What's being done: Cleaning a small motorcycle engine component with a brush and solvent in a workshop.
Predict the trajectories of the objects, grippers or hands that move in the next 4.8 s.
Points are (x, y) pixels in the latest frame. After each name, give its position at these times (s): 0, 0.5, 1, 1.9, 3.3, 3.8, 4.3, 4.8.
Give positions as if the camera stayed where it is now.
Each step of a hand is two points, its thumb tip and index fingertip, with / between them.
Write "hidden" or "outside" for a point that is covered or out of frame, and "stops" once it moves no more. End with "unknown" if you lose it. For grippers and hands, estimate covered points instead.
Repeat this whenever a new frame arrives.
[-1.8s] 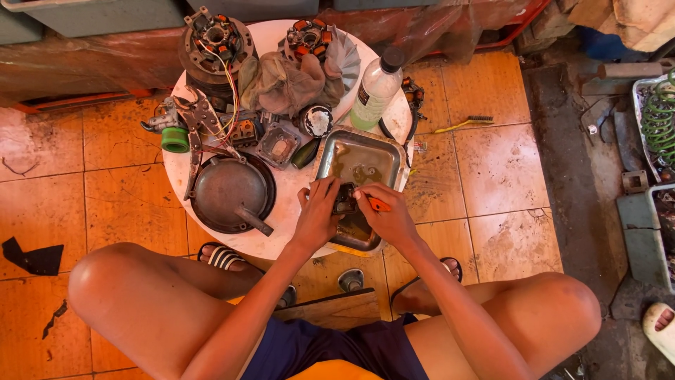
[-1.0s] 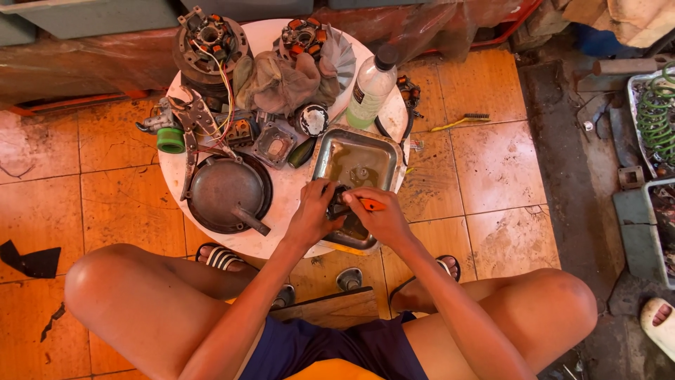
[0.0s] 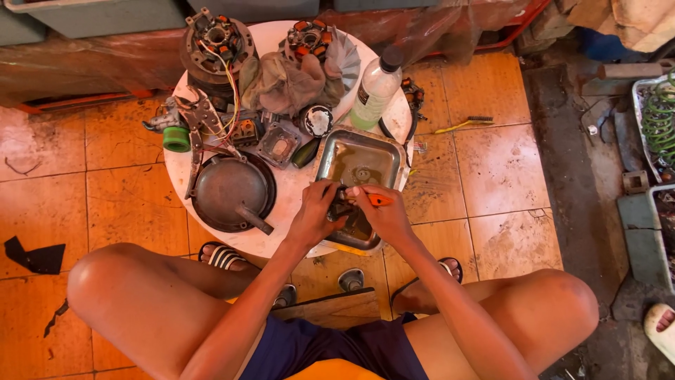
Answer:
orange-handled paintbrush: (366, 198) (366, 197) (367, 199) (395, 179) (397, 187) (384, 204) (370, 207) (362, 204)
small dark metal engine component: (341, 203) (341, 203) (342, 201) (348, 197) (357, 187) (352, 189) (347, 187) (345, 188)
left hand: (342, 219)/(338, 186) (342, 218)/(337, 186) (344, 218)/(340, 184) (353, 214)/(340, 177) (351, 181)/(356, 175) (347, 184)/(353, 177) (338, 181)/(342, 174) (338, 178)/(341, 174)
right hand: (355, 187)/(348, 192) (356, 186)/(351, 191) (358, 188)/(351, 191) (393, 168)/(386, 175) (388, 179)/(385, 179) (379, 201)/(379, 197) (360, 202)/(354, 198) (354, 198)/(347, 195)

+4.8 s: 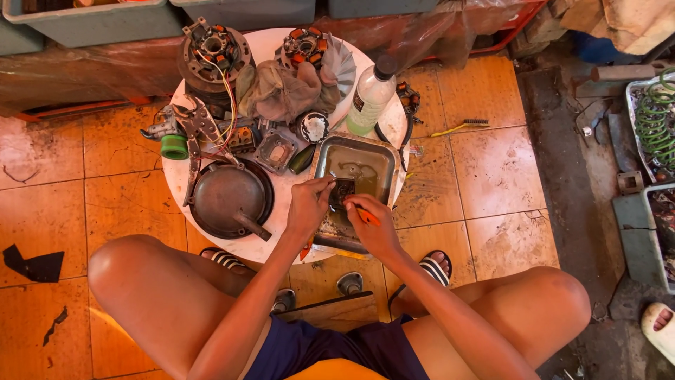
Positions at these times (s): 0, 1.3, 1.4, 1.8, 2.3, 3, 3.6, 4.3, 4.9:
orange-handled paintbrush: (359, 210) (362, 208) (364, 208) (364, 209) (356, 216) (348, 221) (346, 222) (368, 199) (359, 194)
right hand: (351, 204)/(344, 200) (356, 198)/(347, 205) (357, 196)/(347, 202) (359, 194)/(347, 199) (342, 206)/(337, 208) (336, 214)/(333, 212) (337, 219)/(332, 211) (356, 187)/(348, 192) (353, 196)/(351, 189)

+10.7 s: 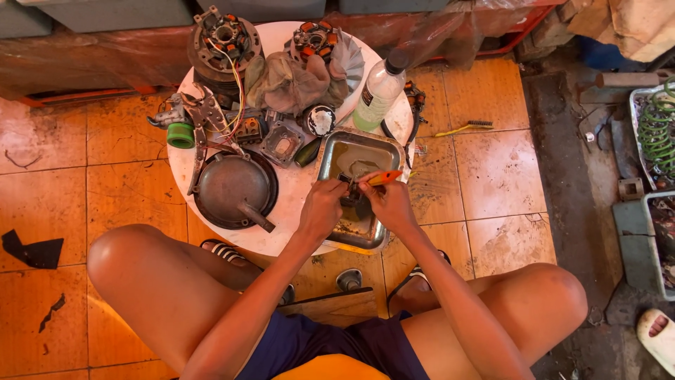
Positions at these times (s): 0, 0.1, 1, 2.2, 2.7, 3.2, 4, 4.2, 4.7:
orange-handled paintbrush: (374, 180) (370, 184) (368, 186) (370, 189) (369, 186) (362, 189) (368, 189) (365, 194) (370, 196)
small dark metal engine component: (350, 192) (351, 193) (352, 192) (346, 195) (345, 204) (346, 205) (346, 209) stops
right hand: (360, 184)/(359, 183) (362, 185)/(362, 183) (360, 187)/(362, 187) (362, 186)/(360, 186) (361, 187)/(360, 184) (355, 190)/(355, 189) (357, 195)/(357, 195) (356, 200)/(357, 199) (359, 197)/(359, 194)

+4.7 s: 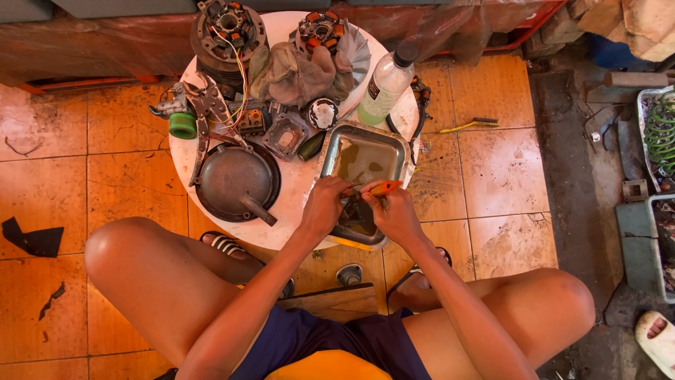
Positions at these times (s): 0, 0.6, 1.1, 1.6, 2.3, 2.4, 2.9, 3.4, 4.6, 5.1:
left hand: (341, 188)/(352, 196) (339, 191)/(351, 193) (342, 192)/(354, 195) (339, 190)/(351, 192) (338, 191)/(350, 195) (335, 190)/(348, 192) (338, 193)/(353, 192) (332, 188)/(345, 195) (327, 195)/(341, 204) (326, 195)/(341, 202)
right hand: (362, 192)/(362, 189) (356, 201)/(357, 199) (358, 202)/(359, 199) (359, 200)/(361, 199) (356, 203)/(357, 201) (354, 206)/(360, 205) (362, 194)/(364, 192) (367, 185)/(366, 185) (353, 190)/(352, 189) (359, 189)/(359, 188)

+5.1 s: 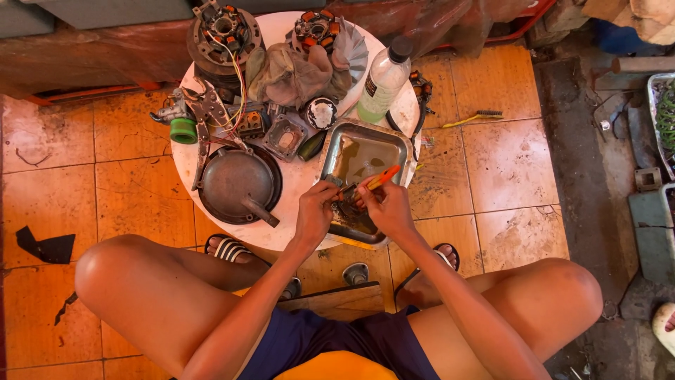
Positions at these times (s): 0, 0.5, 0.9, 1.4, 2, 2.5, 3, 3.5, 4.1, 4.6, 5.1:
orange-handled paintbrush: (372, 184) (360, 196) (368, 191) (363, 194) (378, 192) (362, 200) (361, 199) (371, 194) (367, 193) (381, 188) (379, 195)
right hand: (359, 188)/(359, 187) (349, 198)/(350, 195) (356, 195)/(356, 194) (357, 195)/(359, 193) (362, 194)/(361, 194) (356, 199)/(355, 197) (361, 202)/(360, 202) (363, 192)/(359, 191) stops

